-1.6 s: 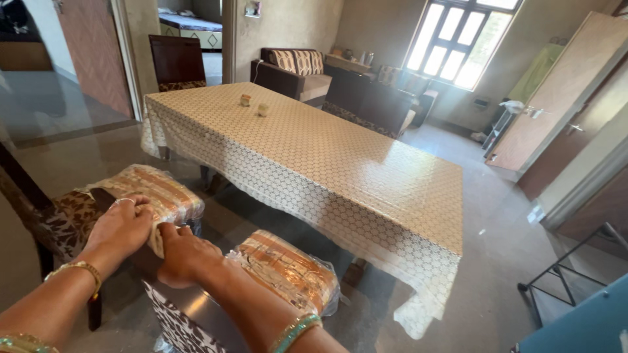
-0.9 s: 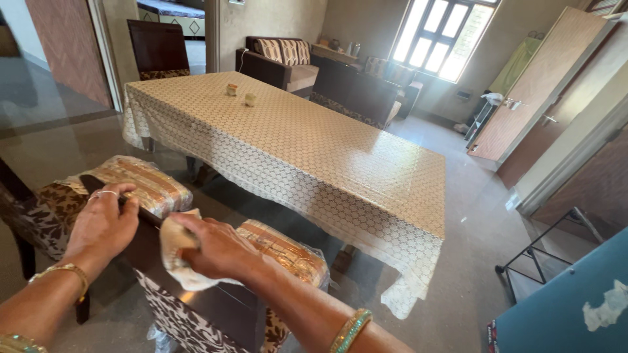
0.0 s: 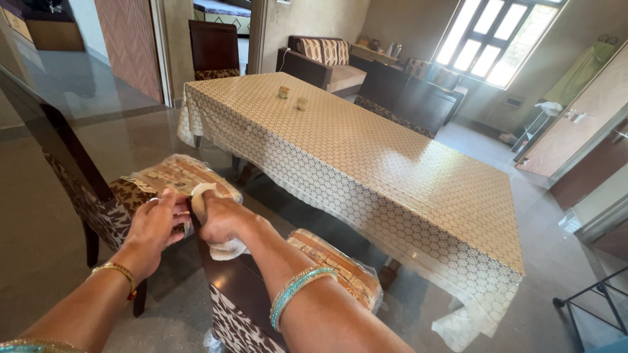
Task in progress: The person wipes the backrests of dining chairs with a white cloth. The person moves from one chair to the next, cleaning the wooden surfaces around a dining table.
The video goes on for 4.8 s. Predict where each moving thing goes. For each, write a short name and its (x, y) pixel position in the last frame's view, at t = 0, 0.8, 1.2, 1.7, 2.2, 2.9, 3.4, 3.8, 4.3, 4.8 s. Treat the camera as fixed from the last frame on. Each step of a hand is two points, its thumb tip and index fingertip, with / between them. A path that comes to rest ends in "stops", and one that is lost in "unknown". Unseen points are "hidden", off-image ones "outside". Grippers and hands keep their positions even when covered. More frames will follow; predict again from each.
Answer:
white cloth: (214, 224) (243, 258) (273, 271) (226, 268) (215, 266) (240, 270) (236, 278) (250, 281) (274, 280) (273, 282)
left hand: (168, 191)/(186, 201) (231, 171)/(205, 167) (237, 191)/(202, 188) (222, 193)/(193, 192) (226, 195)/(196, 196) (233, 192)/(213, 219) (244, 191)/(221, 210) (222, 186)/(202, 200) (230, 205)/(206, 196) (233, 210)/(211, 201)
right hand: (206, 234)/(211, 201) (221, 228)/(215, 245) (263, 270)/(257, 282) (205, 239)/(190, 247) (197, 245)/(196, 243) (222, 221)/(210, 237) (199, 235)/(183, 246) (228, 254)/(211, 276) (257, 260)/(248, 291) (259, 263)/(252, 275)

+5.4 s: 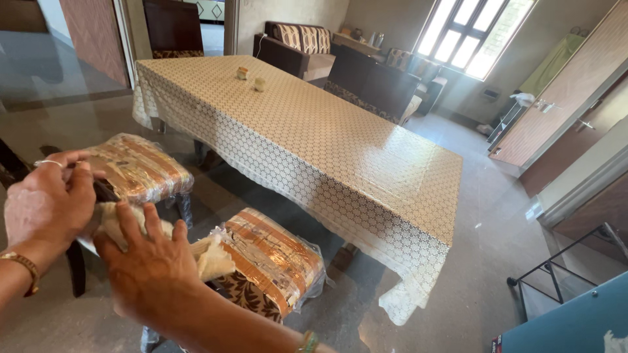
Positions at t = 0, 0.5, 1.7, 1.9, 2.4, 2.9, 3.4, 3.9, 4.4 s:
white cloth: (147, 233) (156, 278) (129, 218) (130, 234) (114, 228) (127, 217) (146, 215) (166, 205) (183, 201)
left hand: (84, 166)/(83, 159) (109, 222)/(121, 255) (133, 190)/(85, 171) (135, 193)/(86, 174) (133, 178)/(63, 153) (127, 174)/(51, 161) (176, 207)/(122, 219) (192, 196)/(143, 208) (162, 173)/(154, 198)
right hand: (127, 277)/(100, 232) (106, 206)/(113, 215) (125, 188)/(128, 194) (124, 181)/(124, 205) (112, 181)/(134, 190) (144, 248)/(175, 234) (199, 267)/(207, 253) (206, 246)/(223, 237) (202, 178)/(229, 177)

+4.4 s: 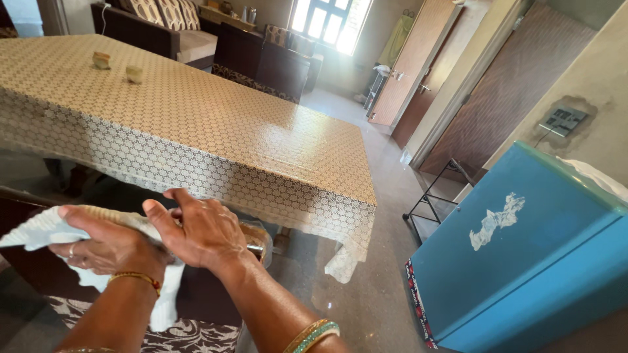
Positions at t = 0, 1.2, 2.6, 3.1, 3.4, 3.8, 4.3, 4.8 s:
white cloth: (103, 240) (185, 290) (118, 253) (130, 255) (109, 242) (94, 253) (185, 277) (93, 229)
left hand: (64, 214)/(52, 249) (103, 203)/(59, 240) (128, 206)/(81, 241) (123, 203)/(73, 234) (101, 198)/(58, 223) (24, 218)/(13, 236) (142, 242)/(145, 265) (37, 194)/(19, 221)
right hand: (149, 204)/(170, 195) (193, 222)/(210, 250) (150, 209)/(167, 232) (154, 208)/(169, 235) (154, 208)/(167, 236) (160, 211)/(174, 239) (157, 203)/(175, 239) (157, 196)/(176, 228)

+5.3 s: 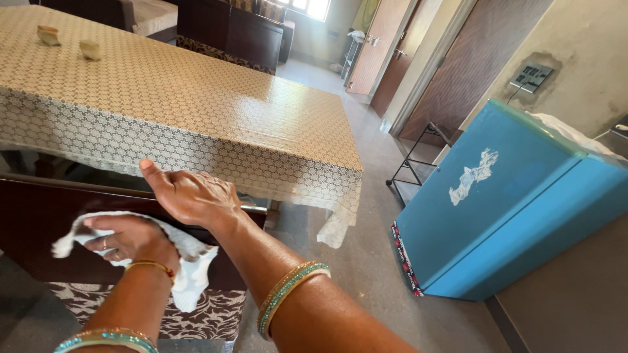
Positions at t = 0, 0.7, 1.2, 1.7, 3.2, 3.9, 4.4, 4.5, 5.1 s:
white cloth: (157, 245) (58, 230) (133, 225) (155, 227) (108, 232) (85, 262) (164, 262) (191, 254) (158, 263)
left hand: (83, 223)/(90, 251) (161, 194)/(134, 211) (228, 218)/(222, 201) (106, 194)/(116, 176) (96, 209)/(114, 180) (117, 199)/(132, 192) (119, 199)/(135, 196) (109, 198)/(125, 195) (199, 207)/(202, 197)
right hand: (143, 164)/(170, 211) (163, 153)/(154, 170) (178, 171)/(188, 203) (179, 234)/(170, 191) (101, 241)/(122, 209) (102, 226)/(122, 227) (188, 228)/(199, 228) (209, 230)/(222, 230) (185, 229)/(196, 222)

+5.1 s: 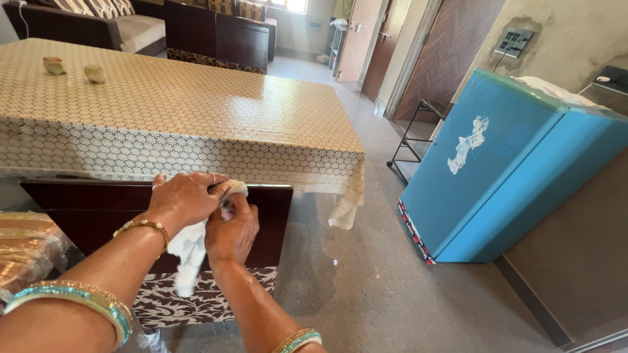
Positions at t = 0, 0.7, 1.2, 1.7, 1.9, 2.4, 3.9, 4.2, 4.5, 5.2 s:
white cloth: (199, 235) (271, 221) (212, 242) (258, 241) (222, 242) (263, 235) (153, 266) (151, 249) (100, 239) (113, 263)
left hand: (225, 188)/(224, 182) (259, 192)/(251, 180) (255, 197)/(264, 184) (225, 224)/(257, 185) (223, 235)/(260, 185) (215, 214)/(253, 184) (77, 296)/(95, 237) (86, 286)/(87, 235) (74, 278)/(70, 233) (71, 293)/(51, 260)
right hand: (217, 206)/(224, 201) (269, 207)/(275, 213) (237, 215)/(243, 217) (265, 223)/(273, 224) (233, 224)/(237, 223) (272, 216)/(278, 217) (178, 244)/(185, 242) (158, 235)/(168, 234) (95, 216)/(106, 213) (94, 268)/(97, 252)

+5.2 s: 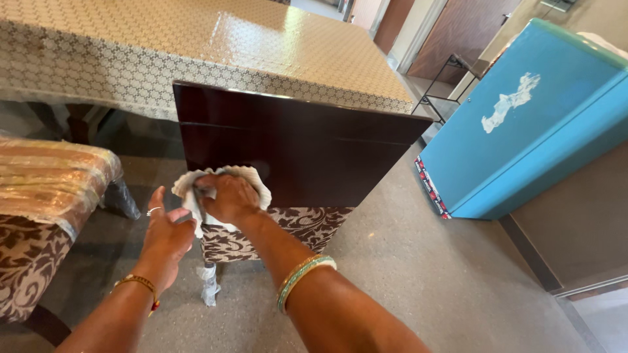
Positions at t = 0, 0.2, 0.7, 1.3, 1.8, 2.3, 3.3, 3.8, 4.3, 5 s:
white cloth: (216, 196) (225, 202) (205, 154) (207, 105) (180, 34) (215, 111) (167, 112) (163, 142) (210, 149) (227, 112)
dark wooden dining chair with floral upholstery: (280, 181) (280, 181) (280, 181) (280, 181) (280, 181) (280, 181) (280, 181) (270, 187) (277, 191) (282, 162)
left hand: (192, 224)/(160, 190) (195, 228)/(167, 196) (194, 179)/(146, 142) (214, 78)/(187, 94) (197, 38)/outside (298, 105)/(275, 68) (188, 97)/(173, 91) (147, 98)/(159, 80) (213, 132)/(204, 98) (241, 98)/(215, 77)
right hand: (200, 200)/(197, 184) (208, 207)/(205, 189) (217, 163)/(204, 134) outside/(196, 7) (285, 20)/(272, 52) (335, 41)/(312, 66) (249, 29)/(249, 91) (197, 60)/(218, 84) (281, 152)/(299, 110) (294, 115)/(304, 90)

